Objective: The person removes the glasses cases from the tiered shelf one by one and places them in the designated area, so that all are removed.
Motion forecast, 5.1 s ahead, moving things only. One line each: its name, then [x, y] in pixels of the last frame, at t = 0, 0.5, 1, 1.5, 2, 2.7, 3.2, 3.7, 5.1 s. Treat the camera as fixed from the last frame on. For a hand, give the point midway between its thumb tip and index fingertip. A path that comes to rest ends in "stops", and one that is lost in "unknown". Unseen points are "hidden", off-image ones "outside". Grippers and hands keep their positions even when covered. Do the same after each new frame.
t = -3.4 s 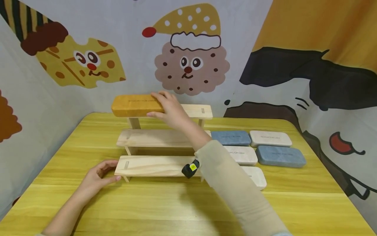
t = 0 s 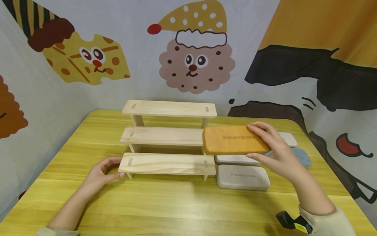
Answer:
orange glasses case: [236, 140] [251, 145] [266, 152] [278, 160] [287, 165] [296, 170] [303, 173] [301, 177] hidden
right hand: [250, 142] [264, 148] [280, 157] [292, 164] [297, 167] [308, 171] [314, 174] [312, 176] unknown

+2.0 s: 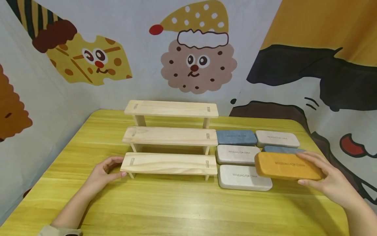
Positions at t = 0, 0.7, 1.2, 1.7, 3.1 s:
orange glasses case: [289, 166] [299, 171] [306, 174] [303, 177] hidden
right hand: [300, 168] [311, 172] [317, 174] [315, 177] unknown

